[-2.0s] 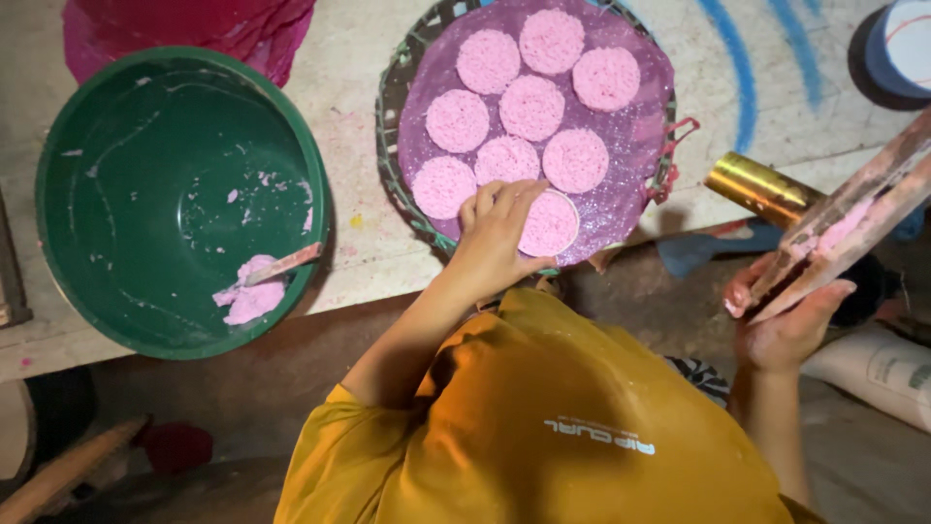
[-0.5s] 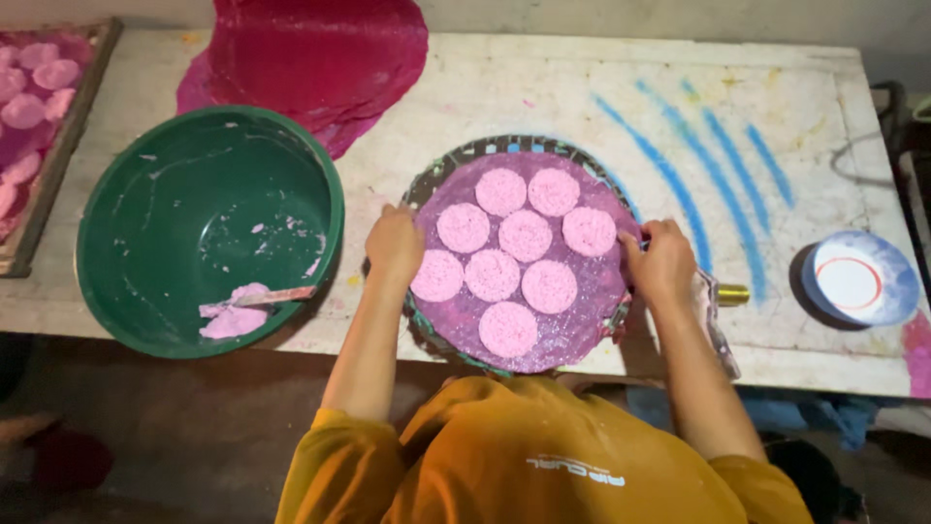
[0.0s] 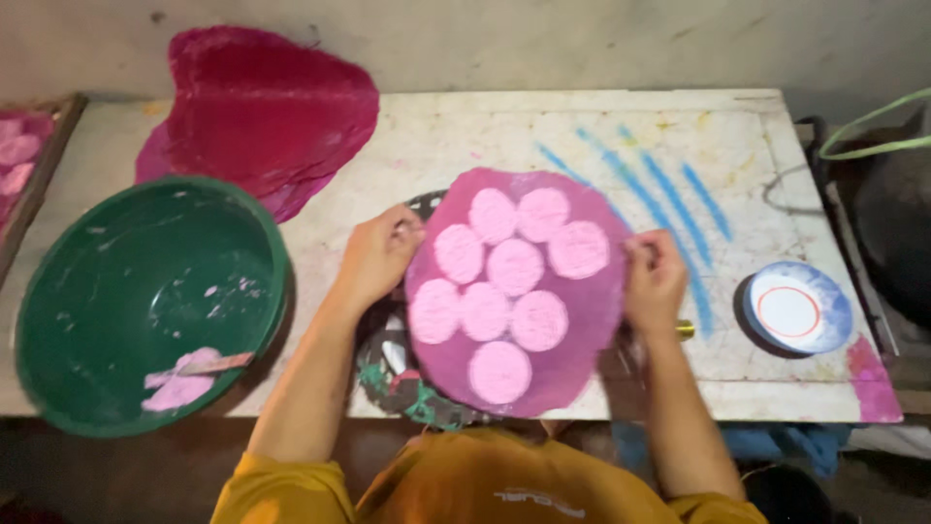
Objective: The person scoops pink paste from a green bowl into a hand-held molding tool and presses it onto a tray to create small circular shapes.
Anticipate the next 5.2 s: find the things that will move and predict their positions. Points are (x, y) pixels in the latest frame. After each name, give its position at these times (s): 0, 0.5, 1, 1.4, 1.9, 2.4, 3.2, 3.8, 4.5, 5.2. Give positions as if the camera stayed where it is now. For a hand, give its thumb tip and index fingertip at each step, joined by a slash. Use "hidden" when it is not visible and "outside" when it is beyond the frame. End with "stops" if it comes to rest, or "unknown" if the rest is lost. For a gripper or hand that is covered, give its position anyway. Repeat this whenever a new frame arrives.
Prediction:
wooden press with brass barrel: (681, 330) (681, 330) (681, 330) (681, 330) (681, 330) (681, 330) (681, 330) (710, 308) (296, 475) (101, 439)
wooden-handled white plunger: (648, 329) (648, 329) (648, 329) (648, 329) (648, 329) (648, 329) (648, 329) (726, 312) (325, 477) (193, 359)
long narrow spatula: (211, 365) (211, 365) (211, 365) (211, 365) (211, 365) (211, 365) (211, 365) (211, 365) (211, 365) (194, 349)
white ring mold: hidden hidden hidden (307, 380) (307, 380) (307, 380) (312, 365) (365, 350) (395, 314) (395, 314)
purple sheet with pink discs: (516, 288) (689, 176) stops
round magenta plastic sheet: (269, 105) (269, 105) (269, 105) (269, 105) (280, 102) (310, 113) (457, 281) (484, 264) stops
left hand: (420, 239)/(416, 232) (607, 123)/(598, 111) (267, 249)/(275, 223) (79, 372)/(48, 355) (116, 365)/(77, 347) (119, 360)/(86, 342) (316, 358)/(311, 335) (352, 350)/(347, 344) (260, 472)/(308, 442) (90, 428)/(109, 403)
right hand: (634, 242)/(634, 248) (857, 158)/(896, 133) (587, 171)/(587, 153) (355, 186)/(349, 174) (323, 158)/(319, 146) (347, 125)/(351, 126) (518, 382)/(509, 340) (681, 359)/(697, 347) (292, 440)/(289, 393) (168, 302)/(127, 304)

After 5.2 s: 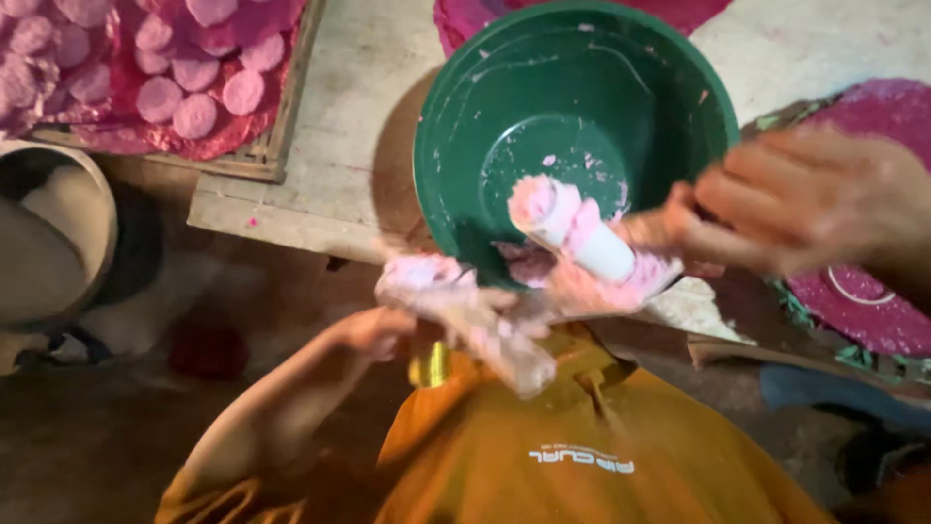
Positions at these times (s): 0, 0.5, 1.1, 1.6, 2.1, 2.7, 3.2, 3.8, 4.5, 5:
wooden press with brass barrel: (458, 323) (420, 248) (457, 237) (463, 195) (506, 232) (516, 213) (513, 129) (488, 128) (503, 147) (564, 138)
wooden-handled white plunger: (611, 269) (448, 154) (481, 149) (511, 107) (588, 181) (601, 165) (571, 43) (581, 54) (574, 20) (653, 23)
long narrow spatula: (606, 255) (580, 239) (573, 267) (679, 292) (644, 264) (676, 270) (574, 251) (746, 201) (636, 175) (633, 147)
left hand: (492, 320)/(503, 296) (485, 252)/(476, 225) (520, 245)/(502, 193) (521, 209)/(496, 137) (550, 251)/(546, 180) (550, 231)/(551, 164) (533, 133)/(521, 78) (509, 179)/(517, 159) (543, 196)/(555, 161) (587, 189)/(592, 176)
right hand: (695, 209)/(665, 205) (603, 258)/(569, 236) (604, 292)/(590, 266) (716, 317)/(699, 294) (608, 267)/(601, 243) (657, 286)/(639, 249) (600, 288)/(601, 246) (746, 256)/(753, 209) (650, 214)/(652, 170) (638, 181)/(640, 144)

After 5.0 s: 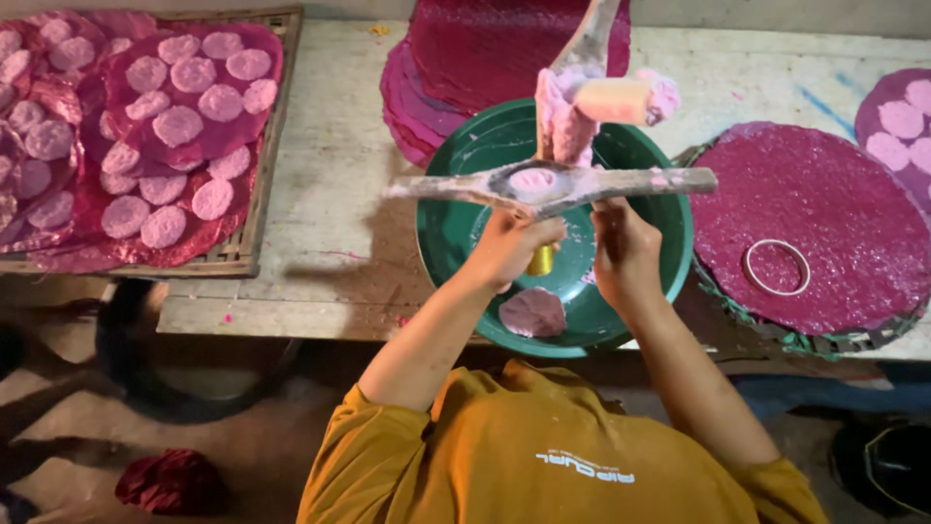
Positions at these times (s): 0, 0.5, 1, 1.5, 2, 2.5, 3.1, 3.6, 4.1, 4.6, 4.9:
wooden press with brass barrel: (535, 189) (483, 227) (479, 246) (498, 250) (467, 212) (474, 203) (460, 198) (446, 209) (446, 218) (767, 319) (847, 337)
wooden-handled white plunger: (589, 96) (548, 143) (541, 191) (558, 198) (521, 150) (519, 116) (486, 125) (466, 124) (477, 116) outside outside
long narrow spatula: (594, 189) (605, 231) (622, 259) (667, 274) (633, 239) (576, 257) (625, 319) (606, 303) stops
left hand: (559, 229)/(561, 218) (498, 203)/(464, 142) (510, 269)/(504, 225) (525, 269)/(518, 215) (507, 217)/(495, 192) (513, 206)/(467, 130) (486, 189)/(452, 151) (475, 198)/(450, 182) (489, 218)/(472, 195) (804, 359)/(815, 318) (886, 382)/(887, 340)
right hand: (601, 216)/(597, 186) (622, 244)/(612, 230) (653, 271)/(628, 243) (620, 275)/(619, 250) (671, 268)/(663, 244) (580, 288)/(563, 256) (586, 323)/(591, 323) (533, 202)/(532, 204) (593, 253)/(581, 235) outside outside

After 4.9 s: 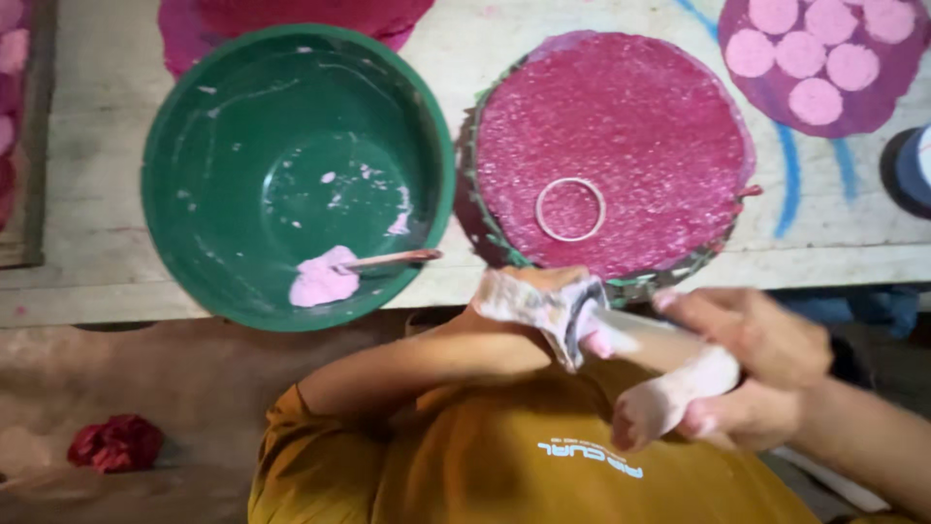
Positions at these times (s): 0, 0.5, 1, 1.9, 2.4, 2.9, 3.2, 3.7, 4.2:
wooden press with brass barrel: (560, 311) (629, 251) (650, 235) (599, 213) (575, 199) (585, 191) (588, 186) (715, 168) (762, 181)
wooden-handled white plunger: (672, 376) (736, 245) (738, 185) (644, 175) (620, 172) (631, 164) (634, 163) (821, 175) (861, 203)
white ring mold: (570, 210) (570, 210) (570, 210) (570, 210) (570, 210) (570, 210) (570, 210) (592, 233) (586, 232)
left hand: (586, 359)/(598, 311) (682, 307)/(692, 250) (543, 151)/(574, 104) (491, 117)/(516, 114) (470, 98)/(496, 99) (490, 97)/(514, 98) (496, 95)/(522, 91) (599, 277)/(579, 188) (599, 252)/(618, 219)
right hand: (655, 404)/(689, 347) (793, 289)/(722, 242) (804, 218)/(730, 253) (697, 197)/(698, 252) (664, 202)/(661, 234) (678, 191)/(685, 244) (682, 192)/(681, 227) (858, 247)/(761, 220) (890, 271)/(791, 239)

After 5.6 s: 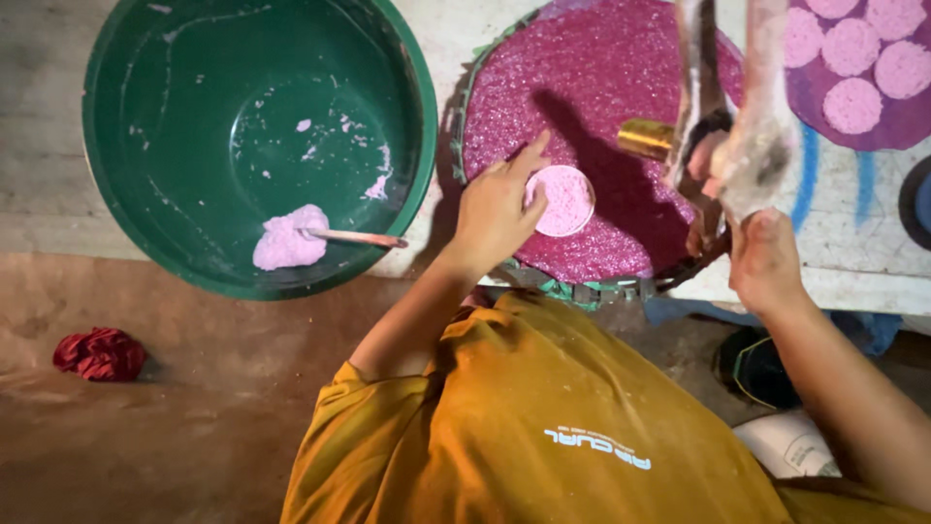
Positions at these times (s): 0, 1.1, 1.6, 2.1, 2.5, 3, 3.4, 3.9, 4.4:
wooden press with brass barrel: (687, 146) (570, 150) (530, 142) (508, 116) (542, 116) (506, 112) (669, 106) (770, 191) (809, 206)
wooden-handled white plunger: (756, 148) (608, 101) (555, 99) (531, 86) (567, 78) (537, 85) (729, 91) (823, 181) (864, 202)
white ring mold: (559, 201) (523, 148) (523, 148) (523, 148) (523, 148) (523, 148) (533, 149) (526, 156) (551, 116)
left hand: (550, 196)/(546, 126) outside/(484, 21) (400, 40)/(434, 65) (380, 6)/(416, 36) (420, 11)/(449, 36) (390, 11)/(432, 21) (510, 167)/(517, 120) (506, 174)/(508, 121) (571, 147)/(539, 64)
right hand: (772, 221)/(702, 199) (654, 120)/(651, 186) (598, 114)/(626, 158) (578, 112)/(590, 124) (601, 98)/(623, 126) (582, 108)/(596, 131) (746, 173)/(679, 170) (817, 255)/(737, 225) (849, 275)/(778, 228)

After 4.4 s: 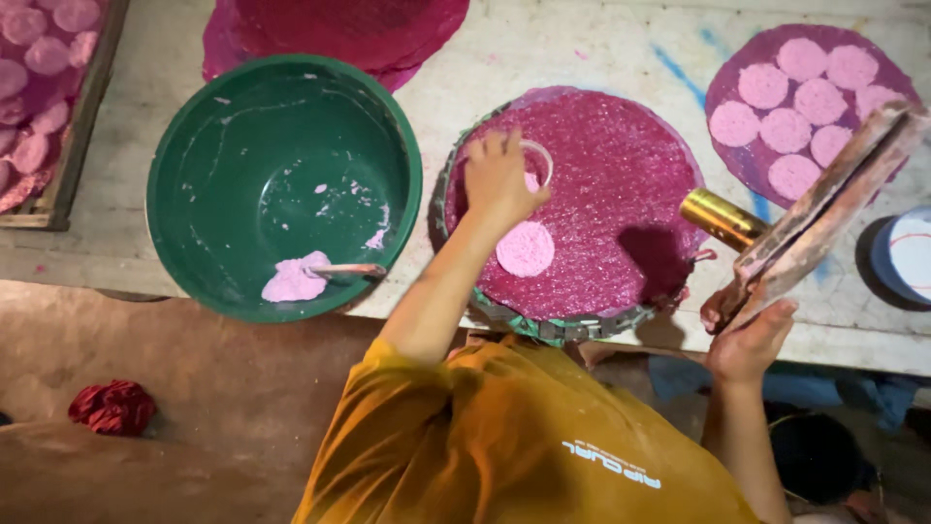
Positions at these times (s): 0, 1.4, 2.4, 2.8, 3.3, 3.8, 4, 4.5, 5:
wooden press with brass barrel: (759, 245) (144, 282) (178, 226) (177, 218) (183, 227) (170, 210) (147, 218) (208, 228) (194, 211)
wooden-handled white plunger: (807, 240) (268, 214) (199, 147) (190, 135) (224, 144) (189, 133) (180, 139) (259, 164) (235, 136)
long narrow spatula: (346, 269) hidden (348, 241) (331, 285) (313, 214) (208, 213) (234, 202) (223, 219) (209, 185)
white ring mold: (525, 167) hidden (490, 128) stops
left hand: (545, 194)/(515, 126) (125, 303)/(172, 280) (185, 195)/(159, 162) (188, 197)/(163, 170) (200, 214)/(163, 147) (197, 214)/(202, 183) (179, 214)/(174, 167) (222, 219)/(244, 201) (222, 227)/(203, 162)
right hand: (798, 308)/(738, 268) (329, 168)/(300, 153) (364, 267)/(351, 245) (339, 313)/(333, 285) (315, 222)/(314, 216) (228, 243)/(215, 209) (268, 229)/(242, 193) (155, 234)/(157, 216) (171, 225)/(169, 206)

